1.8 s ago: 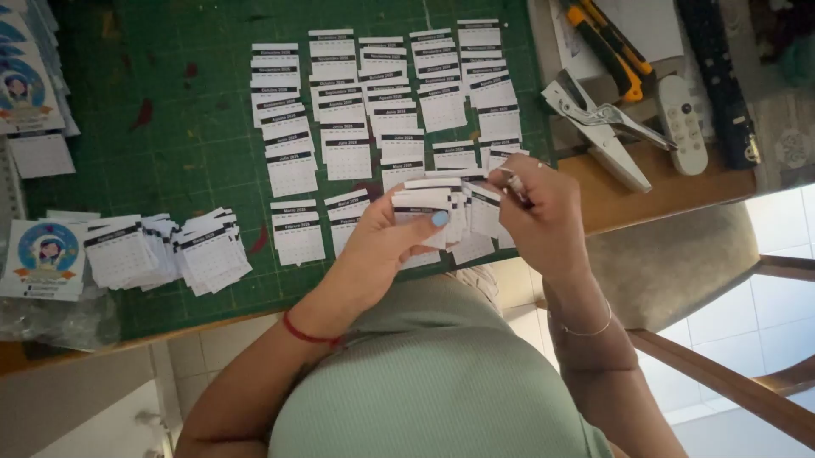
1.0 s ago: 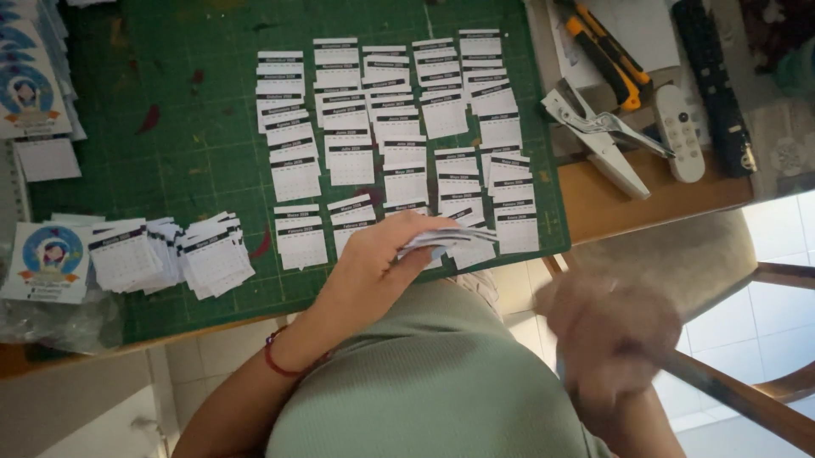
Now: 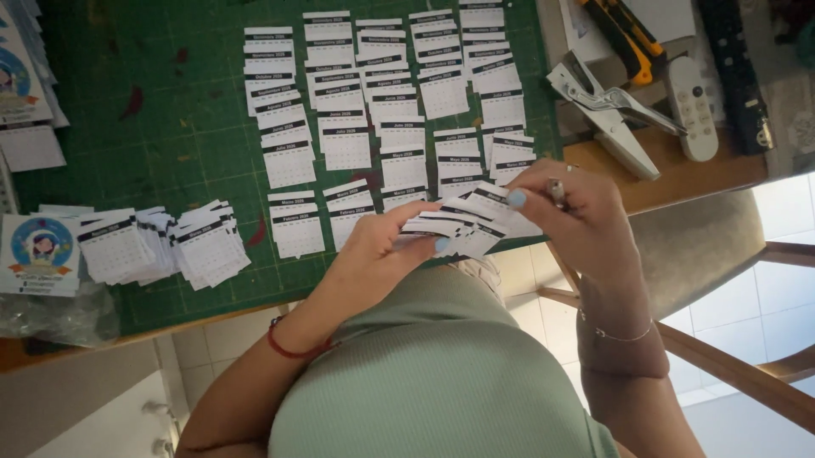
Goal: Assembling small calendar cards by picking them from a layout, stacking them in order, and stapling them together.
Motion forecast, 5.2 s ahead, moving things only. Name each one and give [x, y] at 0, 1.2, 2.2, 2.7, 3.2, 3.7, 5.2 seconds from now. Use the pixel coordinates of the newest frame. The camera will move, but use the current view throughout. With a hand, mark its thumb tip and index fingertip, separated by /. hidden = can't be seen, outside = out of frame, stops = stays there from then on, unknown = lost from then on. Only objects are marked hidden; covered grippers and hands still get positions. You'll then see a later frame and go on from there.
bunch of small calendar cards: [456, 224] [447, 309] [444, 307] [443, 308] [428, 308] [318, 307] [196, 295]
slim silver craft knife: [556, 193] [535, 328] [535, 329] [532, 329] [520, 327] [394, 293] [245, 215]
left hand: [436, 243]/[455, 215] [430, 311]/[457, 305] [430, 307]/[455, 303] [426, 309]/[450, 305] [407, 309]/[432, 304] [308, 318]/[325, 292] [198, 312]/[192, 275]
right hand: [512, 192]/[500, 200] [505, 319]/[493, 320] [504, 318]/[496, 319] [504, 322]/[494, 320] [489, 323]/[482, 314] [378, 285]/[357, 290] [232, 231]/[250, 240]

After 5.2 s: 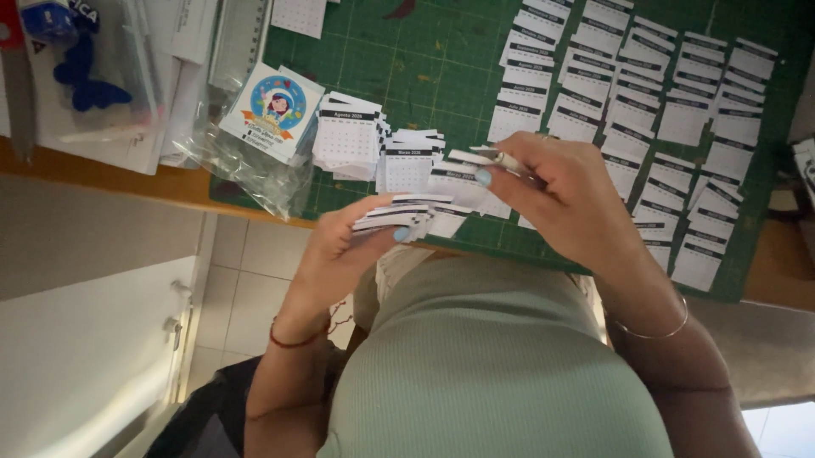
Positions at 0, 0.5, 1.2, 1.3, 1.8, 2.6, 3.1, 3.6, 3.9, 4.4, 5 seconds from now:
bunch of small calendar cards: [405, 216] [312, 204] [328, 200] [328, 203] [334, 203] [300, 213] [347, 221] [376, 219] [425, 231] [611, 264] [654, 259]
slim silver craft knife: [509, 163] [427, 146] [436, 162] [441, 156] [446, 155] [418, 157] [445, 223] [483, 224] [636, 213] outside [764, 104]
small white calendar card: [466, 160] [411, 172] hidden hidden hidden hidden hidden hidden hidden hidden hidden
small Marzo calendar card: hidden hidden [395, 185] [401, 183] [405, 184] [409, 161] stops
small Julio calendar card: hidden hidden hidden hidden hidden [368, 201] [410, 215] [436, 214] [578, 203] [756, 151] [704, 133]
left hand: [399, 232]/[410, 196] [328, 216]/[319, 196] [353, 213]/[351, 172] [353, 214]/[349, 176] [358, 216]/[355, 177] [325, 224]/[318, 186] [363, 234]/[363, 202] [387, 230]/[393, 202] [425, 241]/[446, 220] [597, 271]/[643, 256] [637, 251]/[630, 259]
right hand: [489, 172]/[496, 187] [433, 154]/[422, 134] [425, 176]/[418, 182] [427, 181]/[424, 181] [427, 175]/[428, 178] [428, 168]/[446, 166] [443, 218]/[436, 205] [482, 216]/[466, 204] [614, 202]/[610, 187] [794, 145]/[782, 144] [741, 129]/[733, 123]

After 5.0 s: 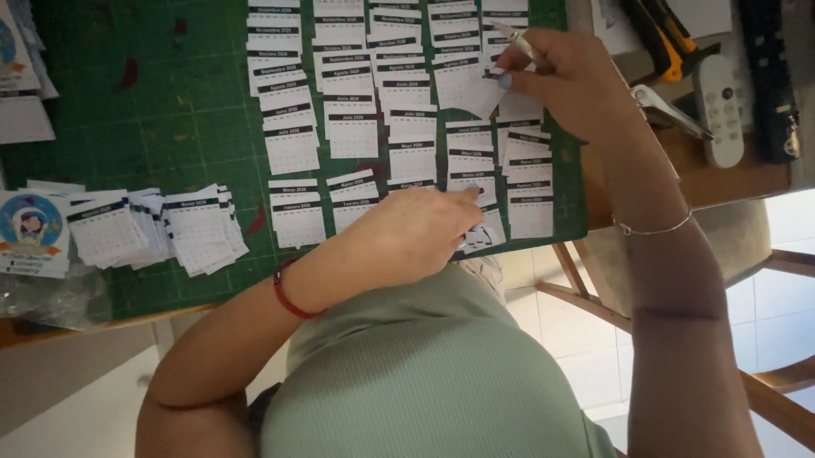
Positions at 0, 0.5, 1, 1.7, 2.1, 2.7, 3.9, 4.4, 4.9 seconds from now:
bunch of small calendar cards: [476, 234] [473, 231] [476, 229] [462, 240] [396, 241] [311, 259] [98, 293] [177, 332] [203, 314]
slim silver craft knife: [522, 46] [506, 51] [483, 64] [560, 181] [467, 242] [382, 238] [198, 229] [204, 208] [187, 207]
small Julio calendar card: [484, 92] [477, 97] [471, 102] stops
left hand: [454, 234]/[461, 240] [446, 222]/[469, 204] [452, 225]/[462, 218] [442, 246]/[480, 239] [400, 257]/[413, 224] [333, 270]/[330, 227] [117, 298]/[102, 274] [186, 341]/[183, 317] [191, 329]/[201, 298]
right hand: [513, 77]/[507, 72] [507, 80]/[491, 76] [482, 94]/[492, 86] [527, 192]/[504, 188] [448, 248]/[434, 238] [361, 248]/[349, 254] [221, 226]/[192, 202] [217, 203]/[185, 195] [219, 208]/[161, 190]

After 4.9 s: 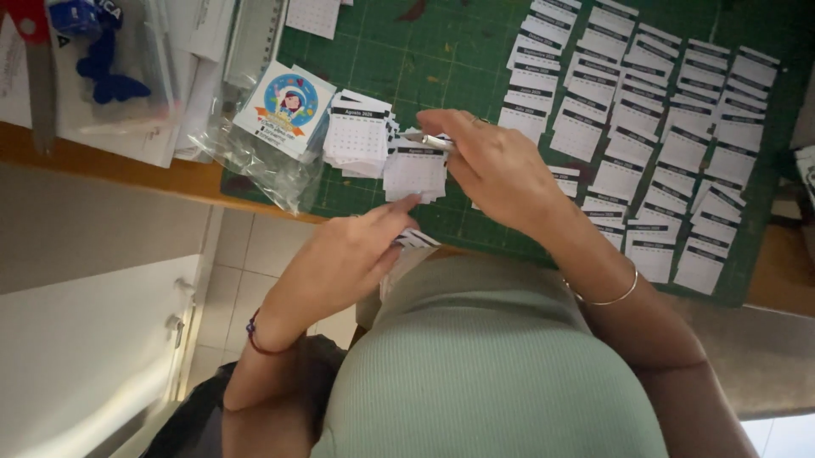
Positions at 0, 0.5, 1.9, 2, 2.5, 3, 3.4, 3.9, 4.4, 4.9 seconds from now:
bunch of small calendar cards: [415, 238] [400, 245] [378, 228] [383, 229] [382, 226] [382, 226] [393, 240] [405, 245] stops
slim silver craft knife: [432, 140] [437, 129] [468, 171] [461, 174] [437, 144] [424, 150] [473, 138] [450, 130] [441, 126] [435, 129]
small Agosto calendar card: [419, 169] [415, 164] [415, 164] [415, 164] [415, 164] [411, 171] [403, 175] stops
left hand: [400, 247]/[418, 223] [381, 256]/[397, 239] [358, 241]/[373, 222] [357, 238]/[376, 223] [360, 238]/[376, 219] [357, 236]/[375, 218] [368, 247]/[393, 231] [378, 247]/[396, 235] [375, 246]/[400, 230] [377, 246]/[392, 237]
right hand: [457, 152]/[420, 118] [456, 147]/[423, 110] [516, 168]/[507, 188] [506, 165]/[501, 191] [490, 149]/[469, 152] [471, 144]/[457, 162] [515, 132]/[499, 142] [510, 127]/[484, 142] [500, 126]/[474, 135] [460, 164]/[463, 137]

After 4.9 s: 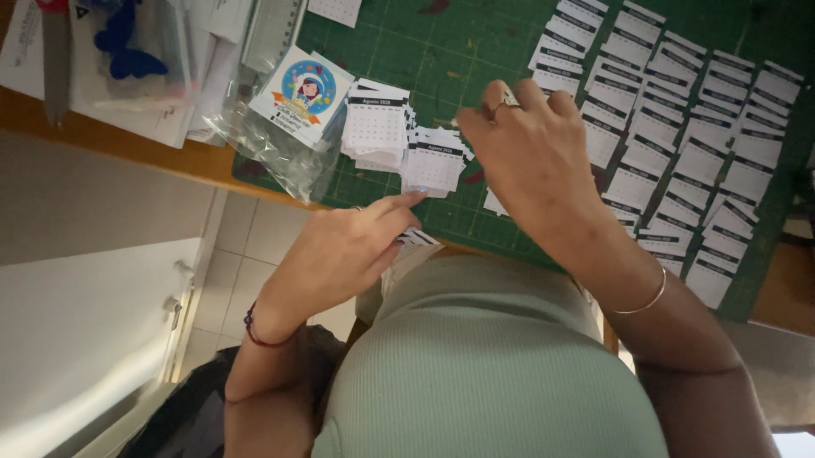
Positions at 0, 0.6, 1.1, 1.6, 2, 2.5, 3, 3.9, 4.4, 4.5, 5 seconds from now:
bunch of small calendar cards: [416, 237] [419, 237] [402, 231] [395, 227] [395, 224] [397, 222] [399, 222] [409, 233] [404, 229] [403, 227] [384, 185]
slim silver craft knife: [455, 123] hidden hidden hidden hidden hidden hidden hidden hidden [481, 139] [450, 178]
left hand: [390, 238]/[406, 230] [393, 237]/[411, 228] [377, 233]/[389, 224] [370, 231]/[386, 218] [372, 229]/[385, 218] [370, 227]/[385, 217] [371, 228]/[387, 216] [383, 235]/[417, 202] [383, 231]/[413, 199] [382, 233]/[412, 200] [407, 196]/[394, 162]
right hand: [478, 161]/[483, 133] [504, 142]/[481, 140] [553, 154]/[525, 163] [561, 148]/[520, 178] [541, 140]/[508, 178] [509, 140]/[496, 169] [527, 142]/[511, 187] [546, 149]/[517, 180] [552, 142]/[515, 168] [542, 125]/[509, 148] [439, 186]/[421, 182]

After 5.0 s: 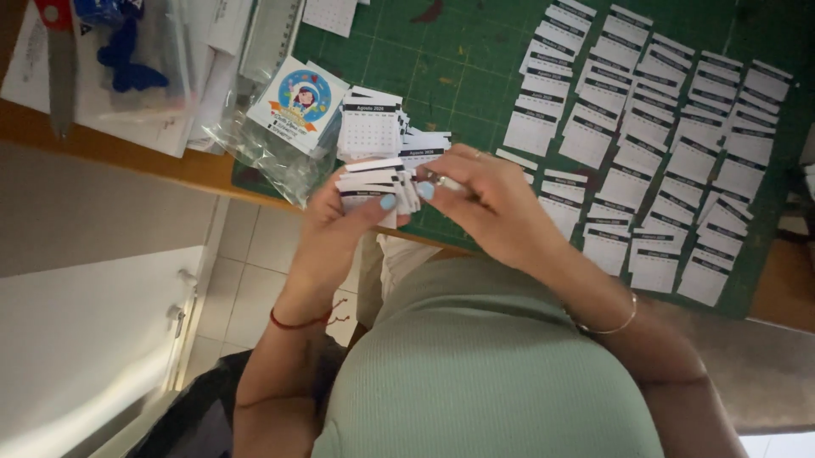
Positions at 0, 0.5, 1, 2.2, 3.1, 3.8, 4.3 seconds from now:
bunch of small calendar cards: [377, 188] [387, 199] [376, 194] [359, 187] [361, 190] [339, 178] [416, 234]
slim silver craft knife: [441, 179] [435, 196] [470, 175] [438, 169] [448, 176] [478, 150] [502, 196]
small white calendar card: hidden hidden [415, 173] [422, 169] [427, 155] hidden hidden
small Agosto calendar card: hidden hidden hidden hidden [400, 171] [424, 172] [424, 166]
left hand: [399, 198]/[386, 165] [408, 208]/[395, 166] [389, 201]/[379, 177] [365, 191]/[362, 170] [369, 193]/[360, 171] [353, 189]/[347, 166] [435, 250]/[442, 220]
right hand: [429, 188]/[412, 184] [428, 206]/[412, 181] [440, 185]/[433, 188] [436, 178]/[419, 155] [434, 179]/[419, 189] [457, 156]/[454, 165] [481, 200]/[482, 181]

